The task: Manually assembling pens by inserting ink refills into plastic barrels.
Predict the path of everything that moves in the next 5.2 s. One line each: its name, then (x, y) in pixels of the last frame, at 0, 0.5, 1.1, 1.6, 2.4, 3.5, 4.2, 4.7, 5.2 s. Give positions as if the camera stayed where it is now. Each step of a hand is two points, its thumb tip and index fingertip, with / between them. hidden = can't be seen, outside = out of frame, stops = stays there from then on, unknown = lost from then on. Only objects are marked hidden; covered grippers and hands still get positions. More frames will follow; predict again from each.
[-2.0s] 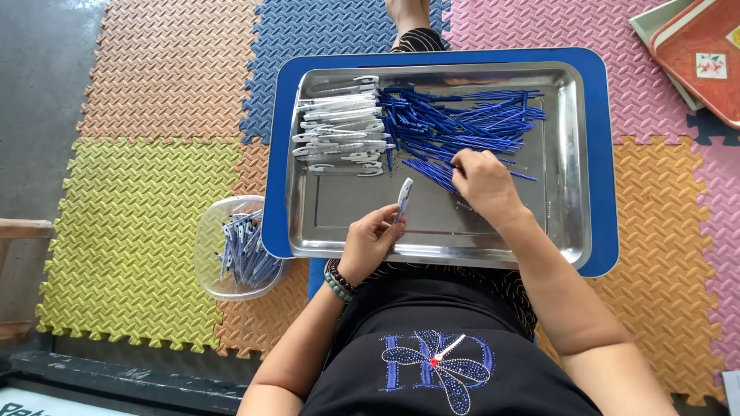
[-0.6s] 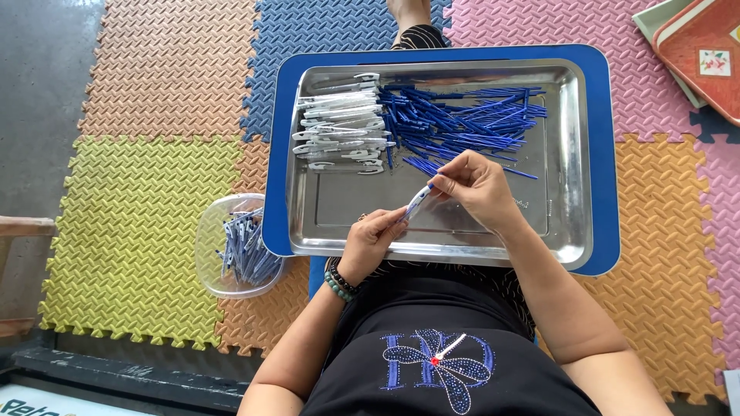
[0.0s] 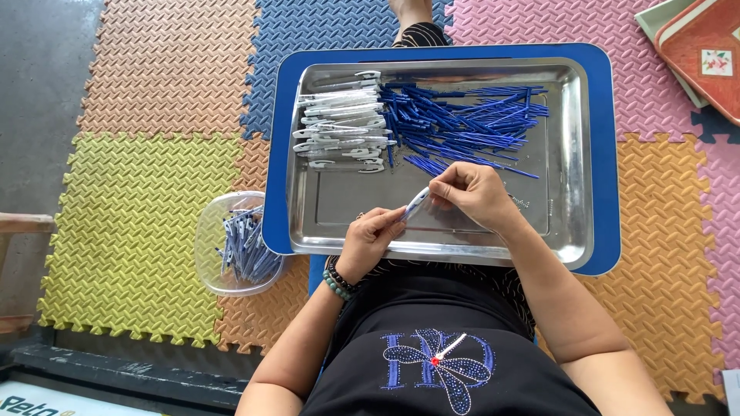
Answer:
white and clear pen barrel: hidden hidden hidden hidden (415, 214) (419, 207) (423, 202) (434, 214) (419, 203)
thin blue ink refill: (516, 172) (516, 172) (516, 172) (516, 172) (516, 172) (503, 167) (471, 186) (482, 188) hidden
left hand: (403, 225)/(407, 209) (400, 226)/(405, 210) (238, 221)/(218, 207) (325, 180)/(321, 167) (426, 220)/(425, 210) (423, 218)/(419, 193) (419, 216)/(423, 197) (425, 224)/(434, 206) (416, 216)/(420, 197)
right hand: (432, 185)/(433, 187) (435, 190)/(433, 186) (467, 199)/(470, 197) (471, 189)/(468, 186) (450, 192)/(459, 187) (522, 169)/(519, 162) (498, 185)/(495, 186) (500, 175)/(518, 159) (481, 182)/(482, 178)

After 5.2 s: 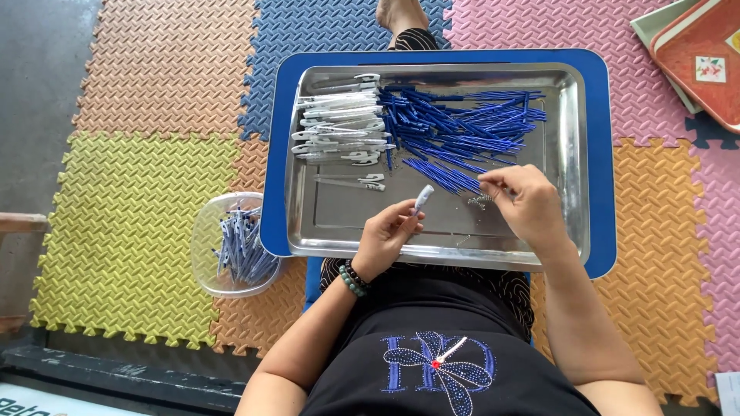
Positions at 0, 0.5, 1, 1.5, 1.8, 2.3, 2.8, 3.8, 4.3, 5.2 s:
white and clear pen barrel: (419, 205) (401, 200) (405, 201) (408, 202) (406, 199) (413, 201) (420, 201) (419, 197) (419, 199) (283, 179)
short blue pen plunger: hidden hidden hidden hidden hidden (433, 149) (438, 163) (429, 177) hidden hidden
left hand: (415, 218)/(419, 199) (401, 208)/(402, 190) (404, 210)/(405, 192) (407, 212)/(407, 195) (406, 211)/(406, 194) (415, 213)/(414, 198) (418, 217)/(419, 199) (412, 213)/(418, 198) (411, 215)/(414, 201) (288, 198)/(284, 183)
right hand: (480, 184)/(481, 180) (477, 187)/(476, 186) (489, 146)/(488, 143) (454, 158)/(456, 155) (435, 148)/(437, 146) (433, 164)/(432, 138) (435, 163)/(443, 147) (433, 164)/(433, 162) (432, 172)/(431, 174) (452, 218)/(450, 217)

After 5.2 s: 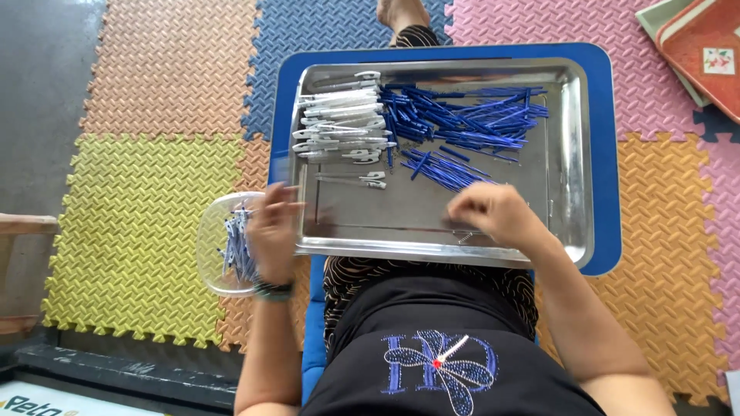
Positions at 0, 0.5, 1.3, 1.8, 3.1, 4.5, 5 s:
white and clear pen barrel: (355, 183) (355, 183) (419, 216) (406, 211) (412, 210) stops
thin blue ink refill: hidden hidden hidden (468, 182) (441, 171) hidden hidden
left hand: (287, 198)/(283, 183) (326, 187)/(330, 178) (412, 222)/(416, 213) (411, 220)/(408, 201) (418, 222)/(415, 203) (412, 220)/(411, 203) (417, 224)/(415, 205)
right hand: (452, 216)/(450, 215) (458, 239)/(464, 234) (433, 202)/(437, 195) (451, 174)/(449, 177) (440, 171)/(443, 165) (454, 186)/(449, 165) (430, 191)/(424, 155)

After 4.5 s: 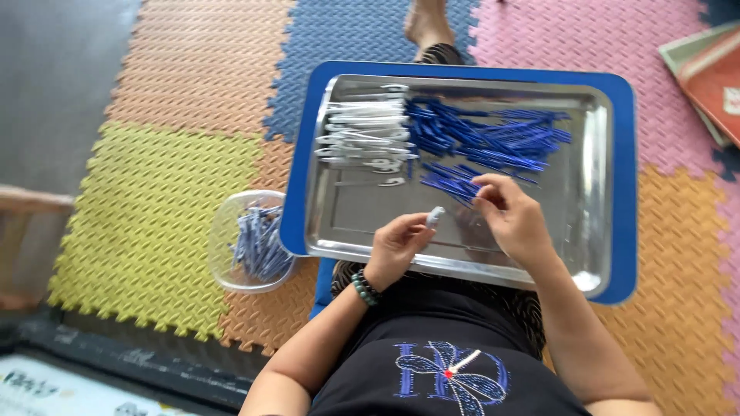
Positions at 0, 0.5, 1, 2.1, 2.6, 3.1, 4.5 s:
short blue pen plunger: hidden (450, 195) (453, 190) (457, 202) (453, 209) (453, 211) hidden
right hand: (475, 202)/(473, 181) (453, 205)/(450, 169) (456, 202)/(454, 178) (458, 194)/(463, 182) (459, 203)/(460, 197) (457, 210)/(452, 207) (454, 213)/(452, 218)

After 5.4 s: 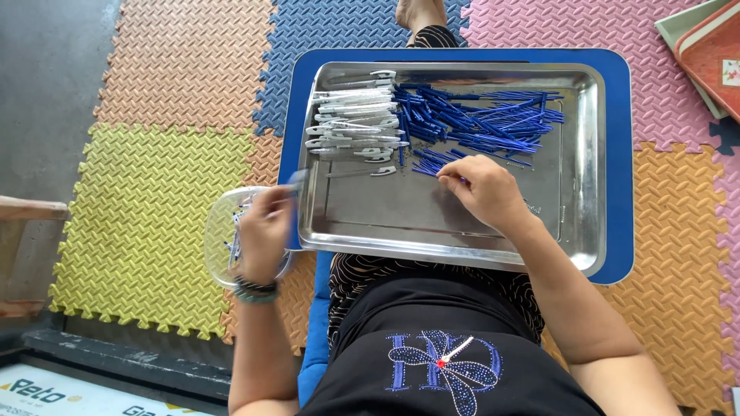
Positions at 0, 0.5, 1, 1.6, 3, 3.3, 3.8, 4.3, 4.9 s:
white and clear pen barrel: (365, 172) (365, 172) (404, 191) (417, 203) (415, 206) (412, 204) (414, 201) stops
short blue pen plunger: hidden hidden hidden hidden hidden (455, 153) (438, 164) (434, 170) hidden
left hand: (291, 201)/(290, 189) (339, 189)/(344, 182) (397, 199)/(403, 185) (410, 212)/(418, 201) stops
right hand: (444, 180)/(442, 176) (413, 175)/(415, 180) (440, 168)/(443, 159) (437, 183)/(434, 179) (467, 145)/(467, 146) (462, 154)/(463, 153) (439, 162)/(442, 139) (434, 170)/(441, 156) (433, 173)/(434, 177)

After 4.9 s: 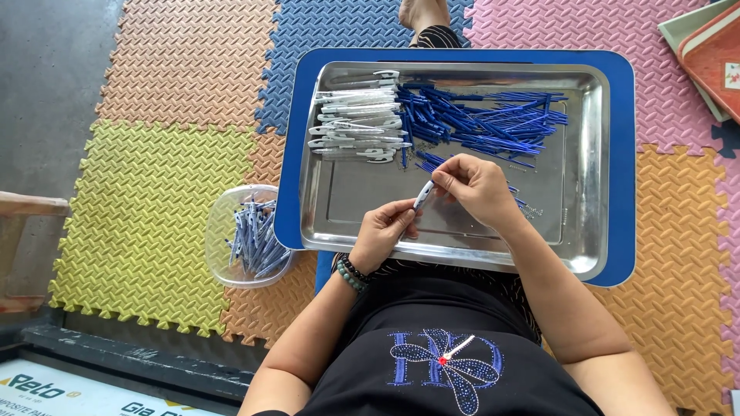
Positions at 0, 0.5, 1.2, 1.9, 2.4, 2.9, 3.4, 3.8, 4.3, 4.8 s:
white and clear pen barrel: hidden hidden hidden (358, 178) (424, 200) (427, 206) (413, 199) stops
left hand: (412, 211)/(418, 200) (411, 212)/(416, 201) (243, 209)/(243, 201) (354, 178)/(350, 163) (424, 216)/(423, 202) (425, 219)/(426, 207) (417, 212)/(414, 199) stops
right hand: (437, 174)/(437, 178) (439, 175)/(436, 179) (502, 208)/(503, 205) (492, 196)/(489, 189) (474, 178)/(477, 173) (445, 192)/(446, 188) (461, 182)/(463, 175) (457, 171)/(460, 168) (473, 155)/(473, 151) (433, 164)/(433, 160)

